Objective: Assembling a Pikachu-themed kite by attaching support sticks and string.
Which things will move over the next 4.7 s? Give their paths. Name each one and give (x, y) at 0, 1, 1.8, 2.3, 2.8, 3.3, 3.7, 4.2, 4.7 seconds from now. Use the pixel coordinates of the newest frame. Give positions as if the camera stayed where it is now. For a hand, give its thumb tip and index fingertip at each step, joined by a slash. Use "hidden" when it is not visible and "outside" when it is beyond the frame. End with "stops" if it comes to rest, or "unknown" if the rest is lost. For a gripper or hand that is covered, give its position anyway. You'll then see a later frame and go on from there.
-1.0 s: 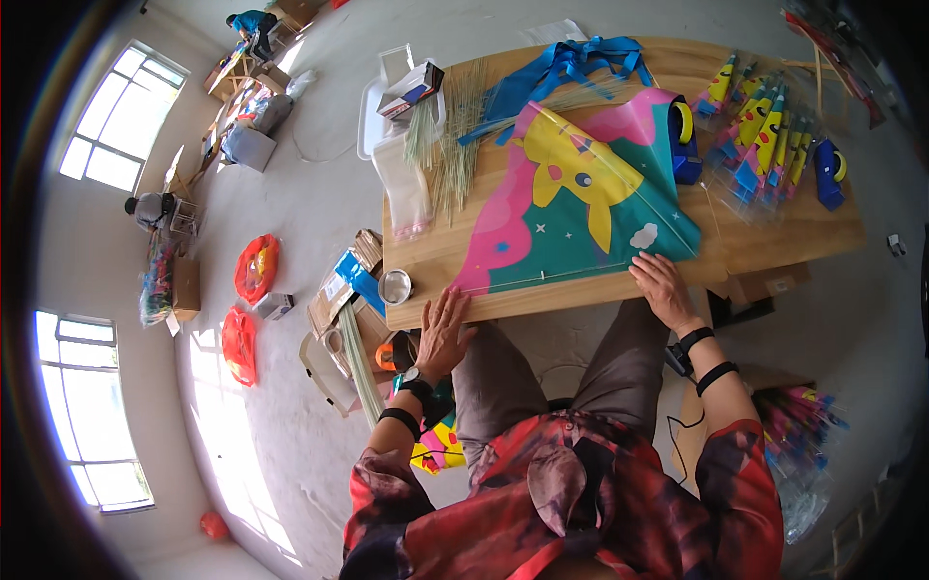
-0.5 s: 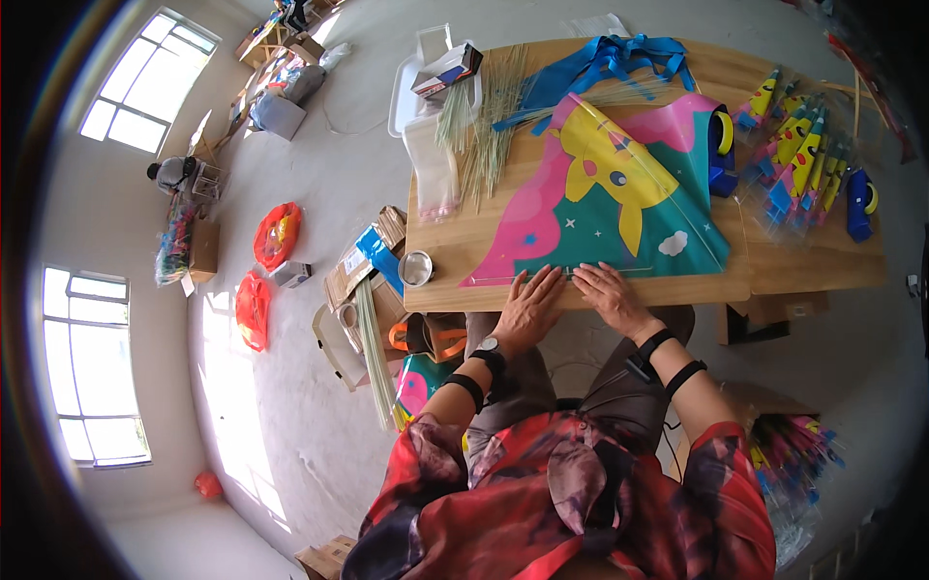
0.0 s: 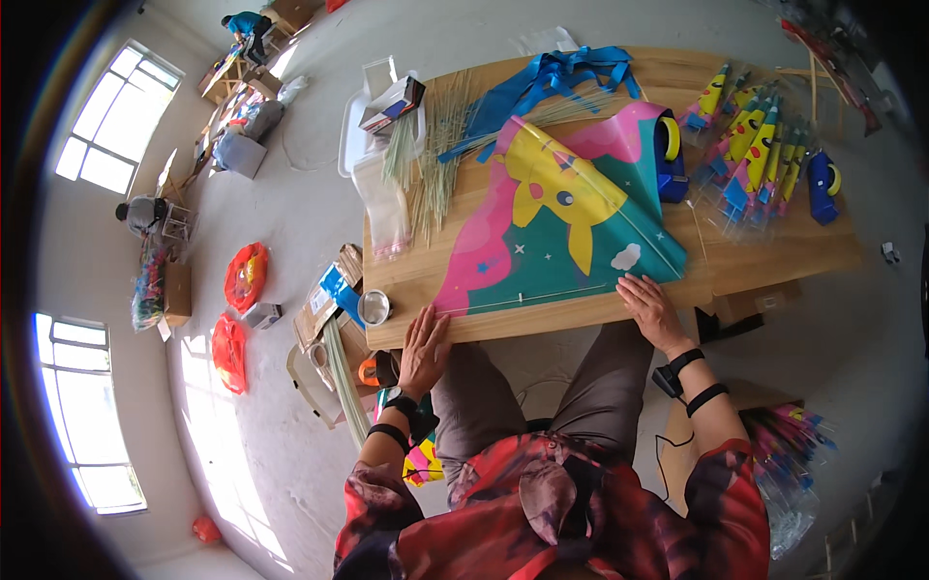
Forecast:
short thin stick with white tip: (697, 228) (697, 228) (687, 210) (543, 299) (536, 299) (535, 299) (530, 300) hidden hidden
left hand: (447, 344)/(445, 315) (503, 316)/(489, 294) (504, 312)/(490, 287) (528, 331)/(527, 306) (528, 331)/(526, 306) (529, 330)/(530, 302) (529, 331)/(531, 303) (531, 330)/(534, 303) (495, 305)/(485, 286)
right hand: (628, 302)/(620, 284) (687, 173)/(687, 179) (672, 205)/(674, 206) (549, 285)/(540, 295) (548, 285)/(537, 296) (548, 286)/(538, 294) (536, 289)/(540, 290) (533, 285)/(546, 278) (671, 200)/(675, 195)

